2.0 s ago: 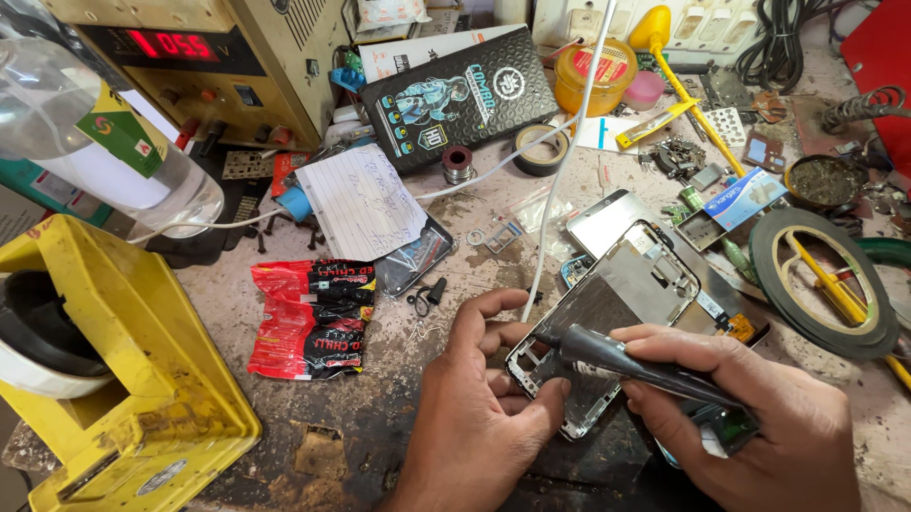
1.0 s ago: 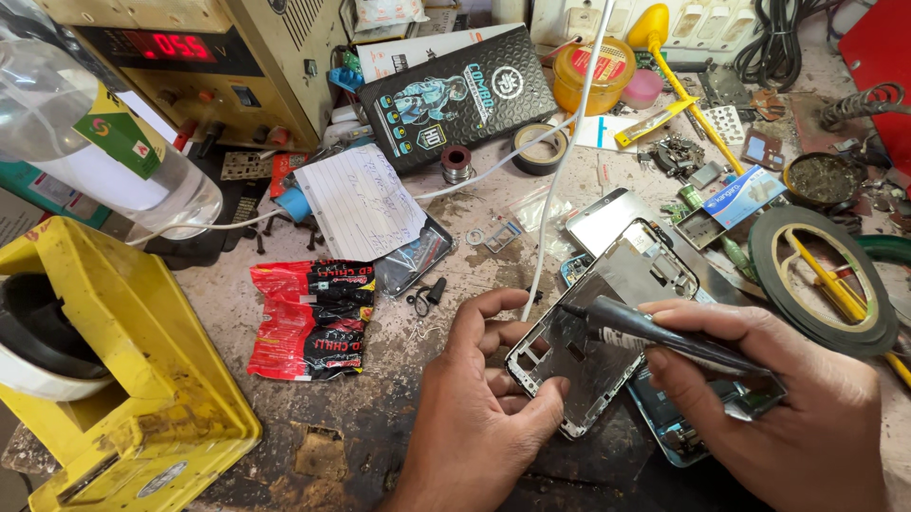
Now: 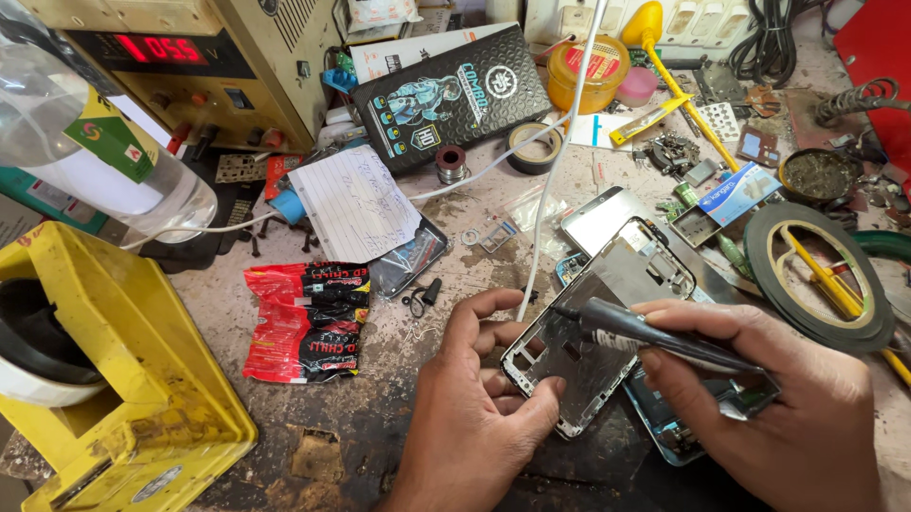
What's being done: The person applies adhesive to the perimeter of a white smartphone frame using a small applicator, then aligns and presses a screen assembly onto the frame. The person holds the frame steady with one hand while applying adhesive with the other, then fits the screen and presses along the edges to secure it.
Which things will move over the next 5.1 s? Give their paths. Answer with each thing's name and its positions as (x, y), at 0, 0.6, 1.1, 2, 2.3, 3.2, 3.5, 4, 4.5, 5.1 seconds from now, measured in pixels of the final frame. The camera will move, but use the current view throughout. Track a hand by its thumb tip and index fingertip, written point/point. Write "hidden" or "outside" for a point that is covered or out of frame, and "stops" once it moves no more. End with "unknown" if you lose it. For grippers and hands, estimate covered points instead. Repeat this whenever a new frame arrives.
black and green adhesive tube: (672, 344) (658, 371) (855, 239) (813, 176) (747, 216) (792, 221) stops
white smartphone frame: (598, 321) (597, 318) (577, 305) (564, 316) (530, 342) (508, 398) (504, 416) (545, 414) (539, 398) (547, 302)
smartphone screen assembly: (606, 222) (606, 222) (606, 222) (606, 222) (606, 222) (658, 275) (664, 290) (698, 295) (716, 265) (739, 240)
left hand: (557, 387)/(513, 289) (557, 393)/(512, 291) (507, 356)/(454, 280) (483, 342)/(441, 283) (435, 326)/(400, 277) (435, 362)/(404, 310) (459, 374)/(439, 315) (526, 364)/(490, 296) (521, 350)/(494, 290) (554, 251)/(528, 191)
right hand: (650, 359)/(662, 312) (641, 384)/(649, 334) (834, 231)/(847, 201) (848, 176)/(851, 158) (762, 220)/(820, 164) (663, 336)/(714, 218) (694, 343)/(764, 216) (830, 312)/(641, 323) (774, 316)/(701, 253) (817, 257)/(693, 214)

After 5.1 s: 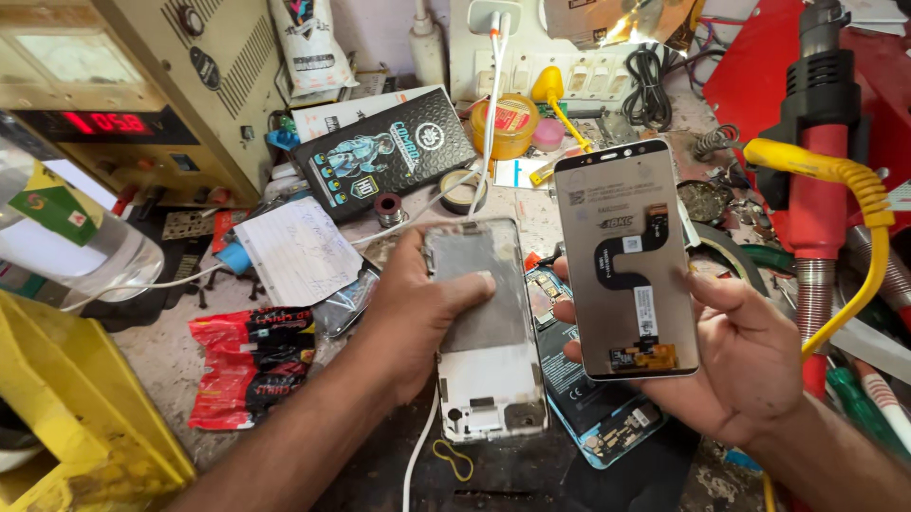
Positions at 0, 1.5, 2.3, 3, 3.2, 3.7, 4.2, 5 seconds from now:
white smartphone frame: (485, 329) (485, 322) (489, 325) (493, 336) (483, 324) (488, 305) (472, 293) (477, 295)
smartphone screen assembly: (626, 260) (674, 262) (642, 288) (653, 287) (605, 303) (598, 310) (611, 279) (598, 293)
left hand: (486, 282)/(462, 228) (486, 287)/(464, 237) (486, 291)/(472, 248) (487, 288)/(473, 249) (480, 283)/(462, 244) (459, 281)/(445, 249) (407, 250)/(448, 215) (384, 238)/(438, 219)
right hand: (693, 270)/(598, 240) (736, 281)/(637, 240) (723, 287)/(608, 267) (687, 355)/(648, 259) (608, 387)/(627, 265) (596, 388)/(621, 272) (614, 357)/(622, 251) (607, 371)/(613, 259)

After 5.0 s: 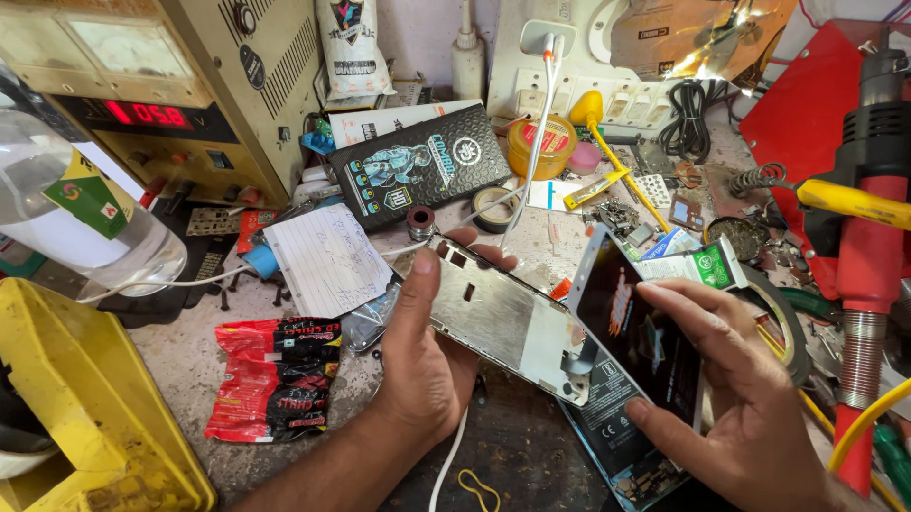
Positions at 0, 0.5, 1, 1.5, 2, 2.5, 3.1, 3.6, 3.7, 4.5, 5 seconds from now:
white smartphone frame: (507, 320) (518, 325) (530, 349) (542, 352) (539, 350) (530, 338) (521, 335) (498, 342) (497, 343) (572, 368) (558, 367)
smartphone screen assembly: (638, 330) (633, 323) (633, 301) (644, 323) (637, 324) (639, 349) (625, 356) (593, 367) (592, 368) (575, 367) (560, 366)
left hand: (418, 255)/(470, 238) (469, 281)/(494, 258) (576, 459)/(493, 272) (589, 482)/(492, 281) (589, 456)/(498, 272) (551, 386)/(513, 270) (538, 365)/(525, 277) (576, 423)/(538, 290) (594, 439)/(540, 292) (606, 436)/(548, 292) (567, 370)/(546, 304)
right hand: (636, 410)/(650, 294) (660, 401)/(648, 272) (648, 387)/(677, 268) (655, 402)/(682, 266) (658, 406)/(681, 266) (661, 425)/(670, 260) (652, 437)/(650, 269) (621, 457)/(636, 287) (617, 457)/(633, 287) (602, 462)/(627, 291) (626, 433)/(640, 284)

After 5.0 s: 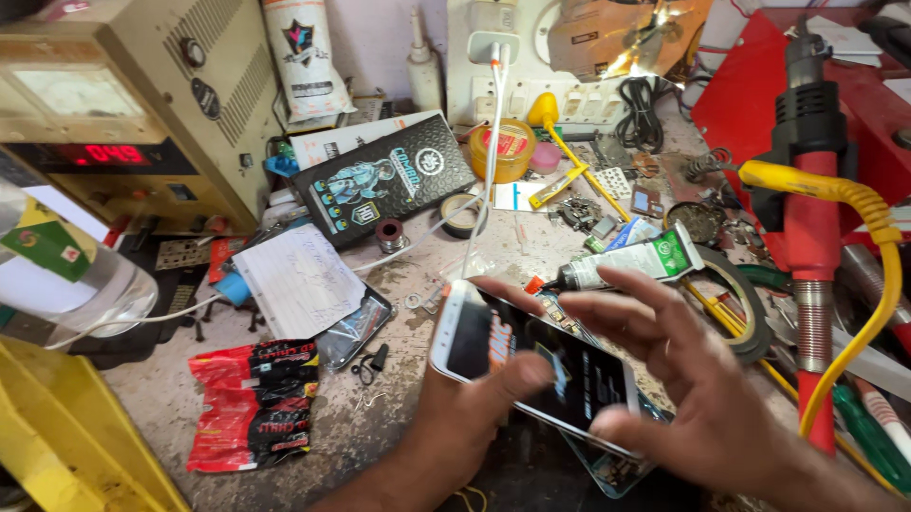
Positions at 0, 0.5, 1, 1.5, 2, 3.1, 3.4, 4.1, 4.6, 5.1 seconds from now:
white smartphone frame: (534, 363) (488, 329) (501, 310) (532, 301) (534, 299) (545, 312) (546, 317) (552, 336) (559, 319) (559, 325)
smartphone screen assembly: (535, 361) (488, 329) (501, 310) (532, 301) (534, 302) (545, 327) (546, 331) (552, 336) (559, 321) (559, 329)
left hand: (540, 364)/(519, 303) (434, 291)/(445, 259) (470, 304)/(455, 246) (473, 295)/(471, 274) (462, 278)/(465, 270) (504, 328)/(495, 305) (506, 330)/(499, 311) (504, 312)/(505, 293) (487, 296)/(497, 279) (485, 294)/(490, 288)
right hand: (603, 419)/(604, 275) (623, 348)/(611, 328) (599, 354)/(583, 335) (616, 322)/(610, 329) (624, 325)/(614, 319) (626, 337)/(629, 311) (630, 343)/(630, 319) (632, 328)/(627, 308) (638, 324)/(634, 306) (631, 332)/(632, 310)

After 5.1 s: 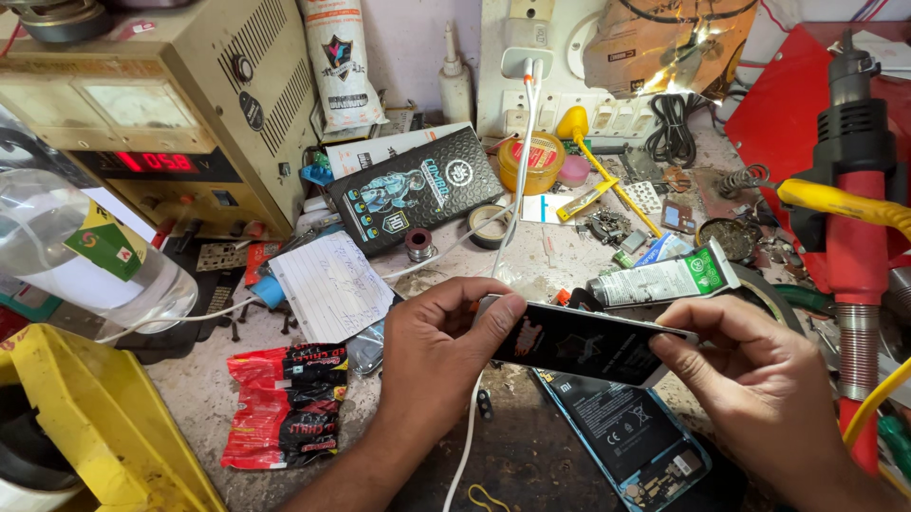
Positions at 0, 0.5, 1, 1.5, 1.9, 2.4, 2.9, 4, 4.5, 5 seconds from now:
white smartphone frame: (587, 338) (593, 337) (586, 344) (572, 348) (548, 352) (587, 332) (580, 339) (571, 341) (572, 375) (571, 361)
smartphone screen assembly: (587, 343) (593, 337) (586, 345) (576, 357) (560, 357) (585, 350) (579, 354) (570, 349) (576, 378) (571, 361)
left hand: (512, 305)/(517, 299) (497, 294)/(527, 299) (532, 334)/(528, 305) (567, 354)/(558, 332) (564, 358)/(542, 338) (540, 336)/(512, 310) (553, 348)/(526, 304) (540, 341)/(537, 319) (557, 368)/(547, 337) (539, 338)/(535, 321)
right hand: (661, 349)/(662, 326) (674, 336)/(674, 322) (666, 341)/(665, 321) (604, 374)/(609, 328) (584, 357)/(577, 329) (636, 348)/(637, 317) (647, 353)/(651, 328) (678, 338)/(672, 315) (666, 341)/(661, 324) (677, 340)/(682, 244)

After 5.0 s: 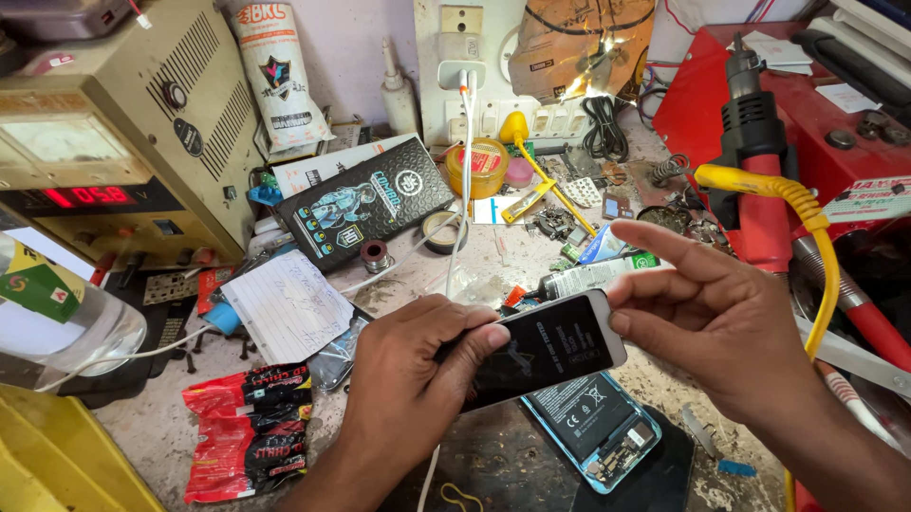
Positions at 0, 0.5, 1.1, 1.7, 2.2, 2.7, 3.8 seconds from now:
white smartphone frame: (530, 353) (511, 333) (532, 347) (544, 333) (541, 346) (535, 341) (505, 324)
smartphone screen assembly: (530, 353) (511, 333) (532, 347) (544, 333) (541, 346) (535, 341) (505, 324)
left hand: (496, 334)/(492, 318) (482, 314)/(478, 303) (510, 344)/(504, 364) (535, 357)/(529, 343) (543, 358)/(544, 343) (539, 361)/(536, 339) (515, 341)/(508, 330)
right hand: (624, 322)/(620, 233) (619, 308)/(607, 303) (633, 287)/(611, 276) (579, 345)/(564, 339) (652, 268)/(625, 268) (620, 297)/(613, 277) (563, 350)/(552, 336)

